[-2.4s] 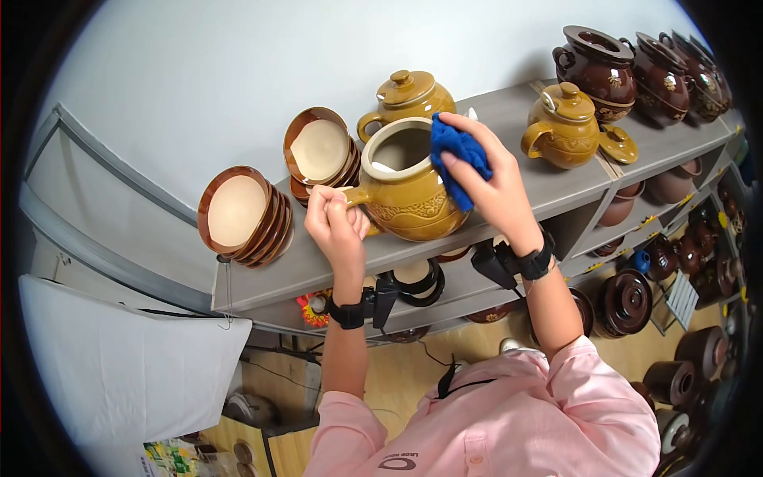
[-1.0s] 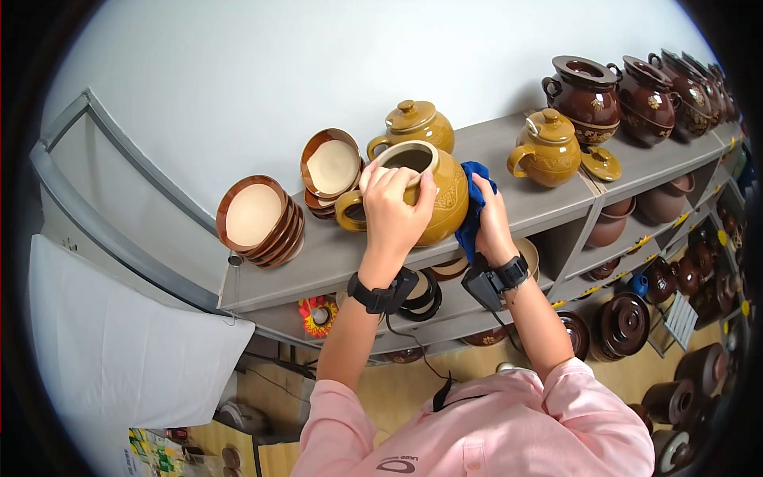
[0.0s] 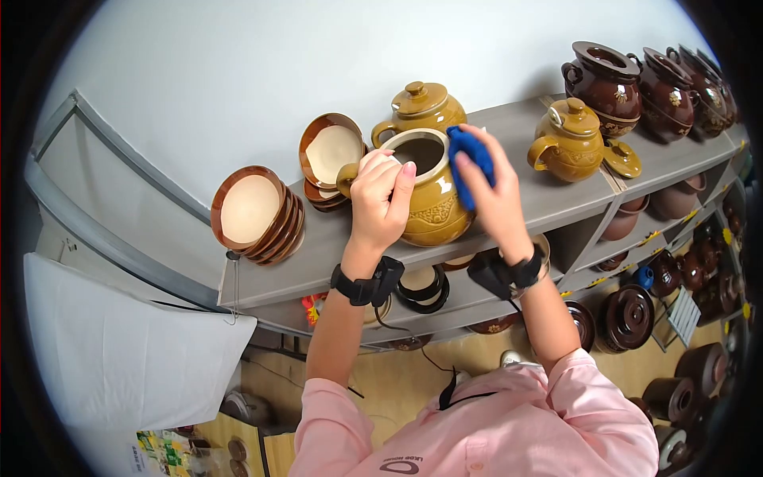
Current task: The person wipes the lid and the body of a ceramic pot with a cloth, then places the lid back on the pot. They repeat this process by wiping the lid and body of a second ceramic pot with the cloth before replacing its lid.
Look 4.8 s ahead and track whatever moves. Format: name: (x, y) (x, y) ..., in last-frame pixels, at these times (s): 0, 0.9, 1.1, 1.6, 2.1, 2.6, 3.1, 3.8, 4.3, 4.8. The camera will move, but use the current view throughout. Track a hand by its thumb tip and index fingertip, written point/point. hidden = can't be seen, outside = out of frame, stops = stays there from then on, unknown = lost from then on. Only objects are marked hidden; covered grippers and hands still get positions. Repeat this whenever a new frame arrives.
blue cloth: (470, 162) (442, 183) (475, 164) (484, 193) (495, 194) (530, 146) (482, 169) (449, 161) (478, 182) (477, 213)
left hand: (411, 164)/(403, 186) (410, 163)/(405, 177) (410, 165)/(406, 181) (420, 169)/(415, 176) (435, 175)/(419, 187) (418, 185)/(402, 194) (424, 188)/(415, 190) (421, 187)/(411, 191) (416, 198)/(413, 190) (413, 202)/(407, 193)
right hand: (454, 162)/(462, 131) (433, 194)/(438, 140) (468, 156)/(467, 133) (487, 160)/(469, 157) (503, 161)/(489, 163) (570, 146)/(545, 117) (470, 184)/(477, 151) (444, 208)/(436, 179) (491, 154)/(467, 146) (493, 200)/(489, 173)

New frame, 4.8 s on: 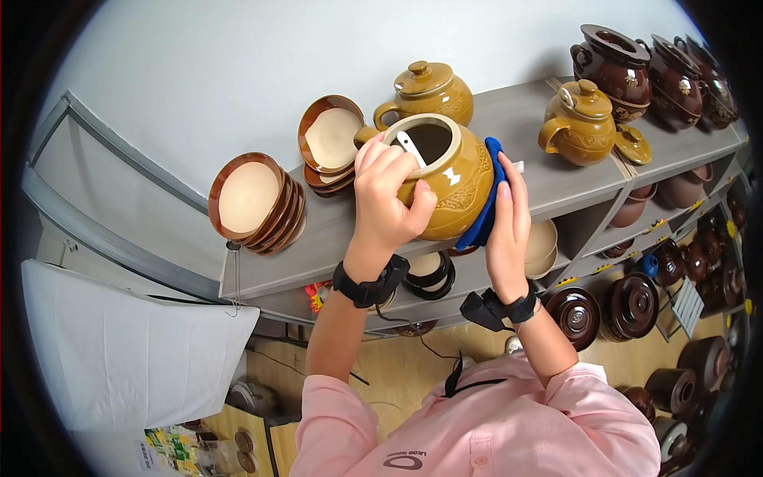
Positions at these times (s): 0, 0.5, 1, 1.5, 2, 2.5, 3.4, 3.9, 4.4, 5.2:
large mustard-yellow ceramic pot: (439, 179) (433, 178) (442, 179) (445, 177) (440, 172) (422, 172) (434, 171) (438, 170) stops
blue cloth: (488, 197) (480, 158) (493, 182) (493, 181) (488, 176) (462, 147) (485, 182) (484, 163) (492, 172) (491, 152)
left hand: (420, 186)/(414, 176) (422, 187)/(419, 174) (432, 171)/(426, 170) (449, 161)/(435, 169) (422, 162)/(406, 172) (422, 171)/(406, 177) (427, 168)/(409, 175) (428, 168)/(409, 174) (423, 171)/(409, 176) (447, 162)/(438, 156)
right hand: (505, 184)/(500, 155) (488, 129)/(471, 117) (504, 146)/(478, 139) (504, 147)/(479, 140) (503, 147)/(479, 137) (442, 200)/(439, 162) (493, 177)/(493, 148) (489, 128)/(467, 124) (501, 175)/(483, 127) (500, 146)/(492, 128)

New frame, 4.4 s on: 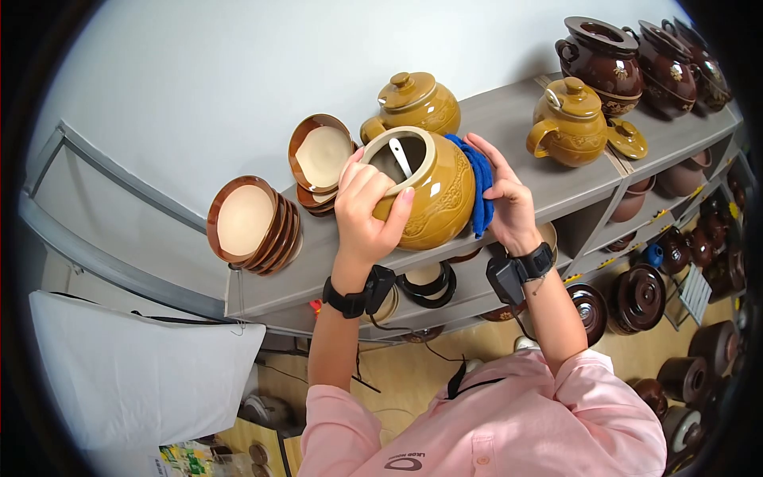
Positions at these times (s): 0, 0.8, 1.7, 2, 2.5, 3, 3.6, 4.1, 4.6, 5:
large mustard-yellow ceramic pot: (421, 188) (424, 187) (419, 197) (399, 206) (383, 211) (398, 212) (400, 214) (389, 213) (397, 213) (396, 213)
blue cloth: (479, 182) (479, 161) (478, 173) (461, 189) (417, 185) (444, 171) (458, 202) (443, 205) (425, 156) (456, 195)
left hand: (406, 189)/(392, 196) (429, 180)/(419, 174) (405, 199)/(395, 203) (379, 208)/(368, 211) (375, 223)/(362, 221) stops
right hand: (489, 186)/(468, 136) (486, 155)/(478, 136) (481, 162)/(470, 145) (461, 189)/(457, 163) (412, 243)/(400, 191) (446, 161)/(434, 149) (453, 173)/(434, 184) (438, 223)/(445, 176) (424, 148)/(409, 127) (454, 176)/(435, 173)

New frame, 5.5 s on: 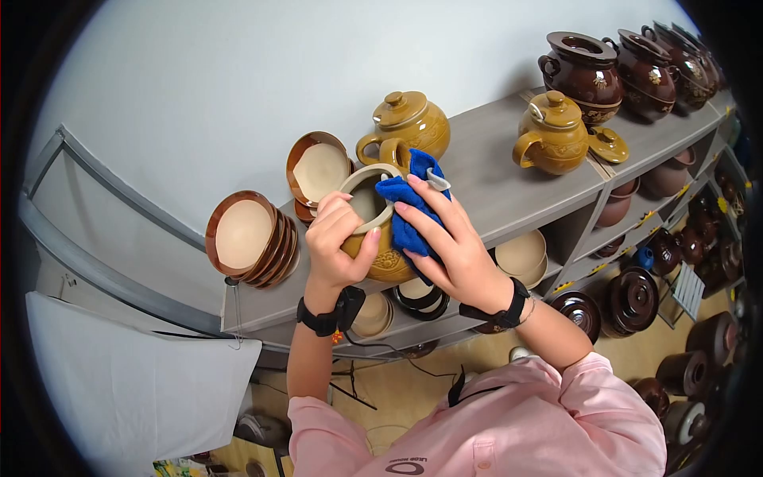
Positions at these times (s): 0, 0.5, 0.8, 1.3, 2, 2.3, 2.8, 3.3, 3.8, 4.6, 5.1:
large mustard-yellow ceramic pot: (384, 224) (394, 220) (395, 221) (399, 222) (410, 206) (413, 200) (418, 203) (415, 196) stops
mustard-yellow ceramic lid: (608, 144) (608, 144) (608, 144) (608, 144) (608, 144) (608, 144) (608, 144) (608, 144) (608, 144) (605, 144) (638, 150)
blue cloth: (416, 205) (457, 160) (480, 174) stops
left hand: (374, 226)/(360, 231) (374, 226)/(358, 233) (373, 227)/(357, 232) (391, 221)/(376, 226) (428, 175)/(416, 190) (444, 180)/(421, 171) (447, 237)/(413, 197) (466, 197)/(423, 179) (467, 192)/(424, 163) (393, 229)/(352, 206) (358, 232)/(320, 215)
right hand: (413, 252)/(402, 206) (462, 195)/(444, 162) (462, 239)/(450, 193) (403, 300)/(459, 208) (448, 258)/(442, 160) (457, 248)/(440, 159) (462, 246)/(442, 161) (469, 222)/(467, 177) (582, 189)/(578, 171) (610, 142)/(612, 126) (645, 146)/(648, 134)

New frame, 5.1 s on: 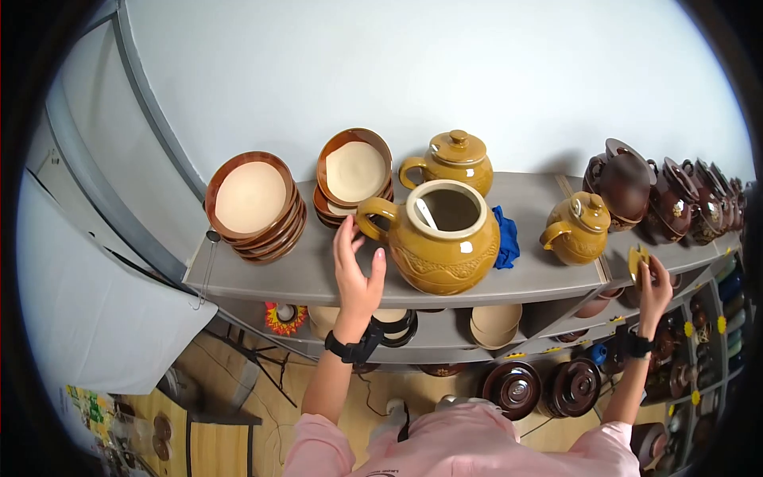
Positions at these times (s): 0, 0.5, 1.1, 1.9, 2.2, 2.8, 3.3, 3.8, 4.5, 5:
large mustard-yellow ceramic pot: (445, 237) (445, 237) (445, 237) (445, 237) (445, 237) (445, 237) (444, 241) (453, 242) (553, 138) (561, 148)
mustard-yellow ceramic lid: (639, 267) (580, 238) (446, 202) (444, 206) (446, 206) (448, 206) (448, 206) (460, 206) (553, 93) (563, 112)
left hand: (380, 250)/(349, 217) (387, 256)/(361, 218) (389, 259)/(368, 221) (390, 261)/(370, 223) (389, 260)/(368, 221) (374, 256)/(351, 212) (399, 210)/(390, 216) (400, 209)/(392, 217) (513, 98)/(506, 110) (534, 116)/(527, 128)
right hand: (646, 266)/(653, 257) (594, 239)/(596, 208) (440, 192)/(442, 172) (438, 197)/(439, 179) (440, 197)/(441, 179) (507, 235)/(504, 213) (538, 341)/(535, 329) (562, 339)/(556, 332) (604, 339)/(600, 335) (613, 339)/(609, 335)

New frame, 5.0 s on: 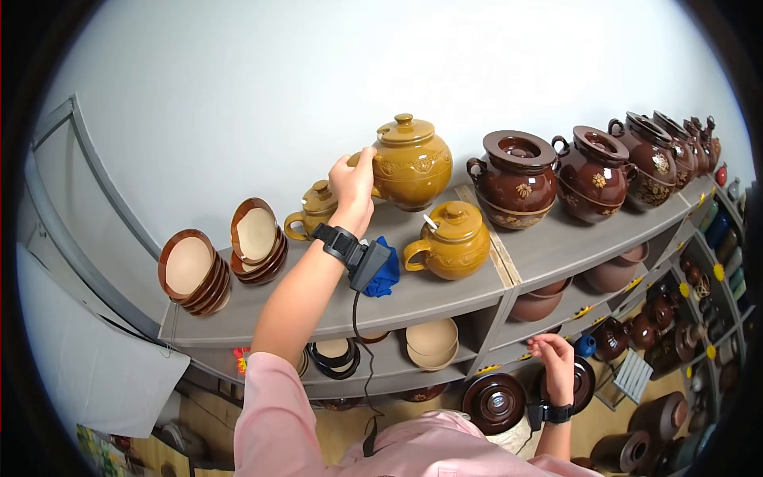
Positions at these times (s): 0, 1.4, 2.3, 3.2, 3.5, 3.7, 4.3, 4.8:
large mustard-yellow ceramic pot: (410, 167) (423, 184) stops
mustard-yellow ceramic lid: (404, 130) (422, 154) stops
mustard-yellow ceramic lid: (321, 196) (321, 196) (321, 196) (321, 196) (321, 196) (321, 196) (329, 195) (289, 253)
left hand: (371, 147)/(369, 161) (387, 169)/(386, 178) (390, 171)/(388, 182) (353, 165)/(344, 156) (305, 196)/(298, 188) (303, 204)/(296, 199) (330, 188)/(318, 184) (286, 256)/(277, 240)

